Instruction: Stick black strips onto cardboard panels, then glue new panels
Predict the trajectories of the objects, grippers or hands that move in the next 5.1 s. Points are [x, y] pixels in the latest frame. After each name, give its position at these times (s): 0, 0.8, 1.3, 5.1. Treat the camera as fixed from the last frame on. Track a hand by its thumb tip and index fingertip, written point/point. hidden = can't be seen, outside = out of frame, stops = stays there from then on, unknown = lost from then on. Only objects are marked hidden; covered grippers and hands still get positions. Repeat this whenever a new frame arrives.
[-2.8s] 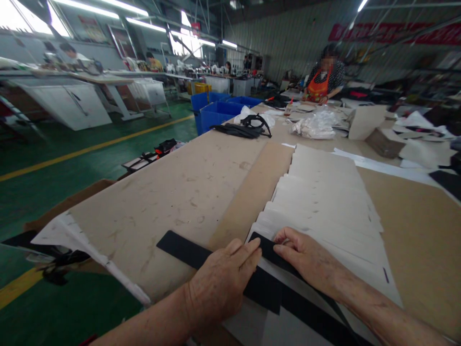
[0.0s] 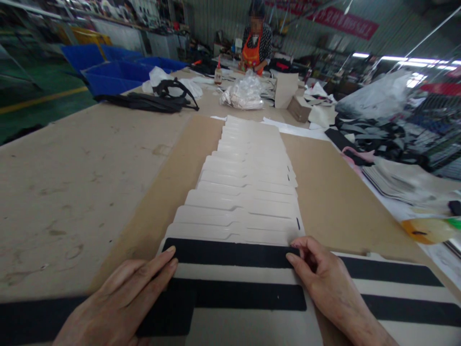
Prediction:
bundle of black strips: [68, 319] [69, 341] outside outside
beige and black cardboard panel: [234, 322] [234, 322] [234, 322] [408, 306]
left hand: [141, 306]/[176, 265] [168, 285]/[205, 251] [135, 308]/[178, 266] outside
right hand: [291, 253]/[292, 251] [289, 280]/[246, 252] [326, 290]/[305, 267] outside/[431, 264]

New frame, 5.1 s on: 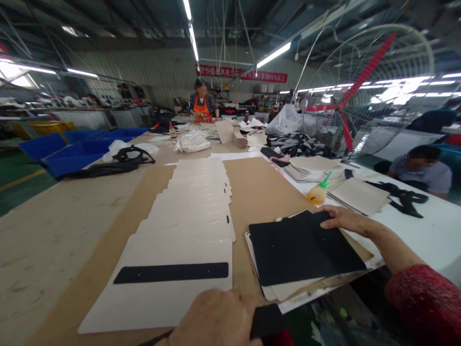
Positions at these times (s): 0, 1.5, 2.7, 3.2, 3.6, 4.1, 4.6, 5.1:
bundle of black strips: [267, 321] hidden [123, 283] outside outside outside outside outside
beige and black cardboard panel: [303, 248] [295, 253] [288, 237] stops
beige and black cardboard panel: [167, 288] [167, 288] [191, 295] [191, 316] [184, 326] [172, 343] stops
left hand: [255, 343]/[247, 323] [268, 298]/[257, 266] [107, 297]/[117, 291] outside outside [169, 341]/[173, 322] [189, 327]/[188, 319] [193, 308]/[187, 312]
right hand: [322, 226]/[313, 216] [278, 223]/[272, 219] [241, 299]/[229, 273] unknown

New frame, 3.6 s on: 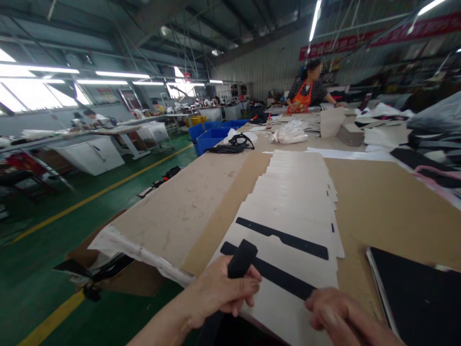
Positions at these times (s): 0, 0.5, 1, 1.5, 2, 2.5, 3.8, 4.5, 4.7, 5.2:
bundle of black strips: [229, 286] [254, 294] [269, 294] [269, 293] [271, 276] [179, 255] [192, 252] [192, 251] [192, 250] [192, 246]
black strip: hidden hidden hidden [293, 266] [303, 256] [311, 248] [256, 240] [259, 244] [269, 242] [274, 248]
left hand: [261, 284]/[256, 280] [297, 303]/[289, 287] [317, 307]/[303, 295] [319, 293]/[302, 289] [294, 288]/[294, 294] [220, 253]/[230, 255] [220, 259]/[236, 237] [218, 259]/[236, 236] [218, 257]/[236, 236] [221, 250]/[235, 236]

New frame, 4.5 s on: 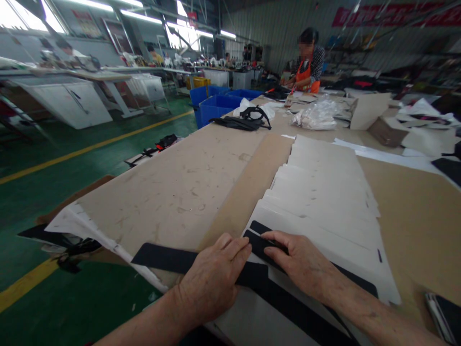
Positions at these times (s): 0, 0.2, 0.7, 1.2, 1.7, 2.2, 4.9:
black strip: [288, 269] [303, 272] [290, 277] [276, 271] [275, 270] [277, 267] outside
beige and black cardboard panel: [267, 317] [267, 317] [267, 317] [267, 317] [267, 317] [267, 317] outside
left hand: [227, 279]/[252, 248] [227, 275]/[252, 248] [231, 265]/[252, 248] [225, 265]/[249, 247] [224, 265]/[249, 247] [234, 263]/[268, 250] unknown
right hand: [267, 249]/[257, 241] [303, 280]/[280, 250] [392, 332]/[370, 312] [388, 321]/[381, 311] [383, 315]/[379, 317] [377, 332]/[317, 271] outside

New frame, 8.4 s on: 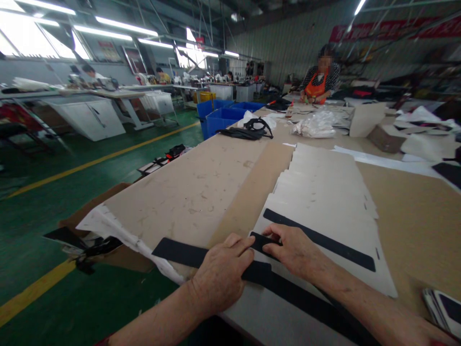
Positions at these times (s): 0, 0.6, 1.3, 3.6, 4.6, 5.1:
bundle of black strips: [202, 259] [201, 255] [202, 253] [243, 253] [193, 240] [252, 264]
black strip: [295, 269] [307, 264] [306, 263] hidden hidden hidden
beige and black cardboard panel: [288, 309] [288, 309] [288, 309] hidden outside outside
beige and black cardboard panel: [321, 248] [321, 248] [321, 248] [321, 248] [321, 248] [306, 277]
left hand: [240, 272]/[253, 258] [235, 263]/[254, 253] [233, 263]/[253, 252] [271, 271]/[298, 258] [235, 237]/[253, 226] [232, 269]/[249, 248]
right hand: [267, 245]/[263, 240] [366, 290]/[362, 289] [368, 290]/[367, 290] unknown

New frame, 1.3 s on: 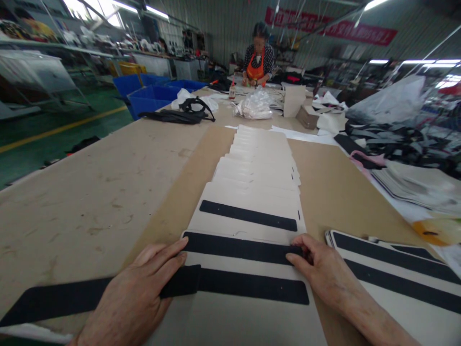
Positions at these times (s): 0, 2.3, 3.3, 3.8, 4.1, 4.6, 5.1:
bundle of black strips: [101, 293] [167, 268] [68, 287] [184, 274] [159, 307] [214, 345] [219, 343]
beige and black cardboard panel: [241, 303] hidden [449, 325] stops
beige and black cardboard panel: [247, 223] [247, 223] [247, 223] [245, 263] [248, 276] [257, 314] [257, 314]
left hand: [161, 282]/[187, 259] [207, 273]/[236, 246] [151, 253]/[183, 230] [154, 293]/[182, 255] [192, 343]/[191, 308] outside/[248, 339] [272, 325]/[256, 310]

